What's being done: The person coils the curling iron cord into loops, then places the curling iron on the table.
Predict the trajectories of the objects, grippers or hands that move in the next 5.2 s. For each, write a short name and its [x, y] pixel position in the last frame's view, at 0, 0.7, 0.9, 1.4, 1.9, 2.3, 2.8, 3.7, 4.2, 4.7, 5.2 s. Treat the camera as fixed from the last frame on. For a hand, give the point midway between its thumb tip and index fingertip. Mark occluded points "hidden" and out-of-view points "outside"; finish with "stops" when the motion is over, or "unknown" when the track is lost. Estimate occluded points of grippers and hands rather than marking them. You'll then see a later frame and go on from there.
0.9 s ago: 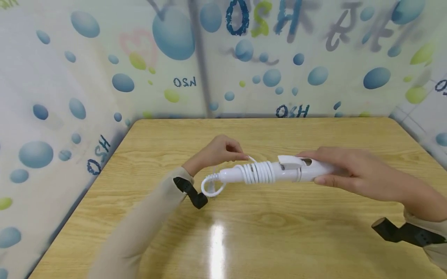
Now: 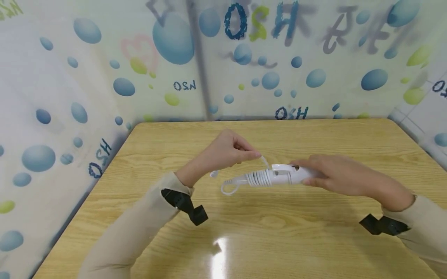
white curling iron with cord: [275, 177] [277, 135] [274, 144] [267, 184] [271, 196] [273, 167] [274, 153] [263, 194] [266, 178] [269, 177] [271, 175]
left hand: [255, 156] [262, 172] [254, 177] [241, 171] [236, 162] [255, 166] [265, 189] [246, 189] [250, 184] [246, 185] [254, 179]
right hand: [292, 173] [299, 144] [296, 150] [290, 177] [289, 188] [291, 167] [295, 154] [278, 186] [280, 176] stops

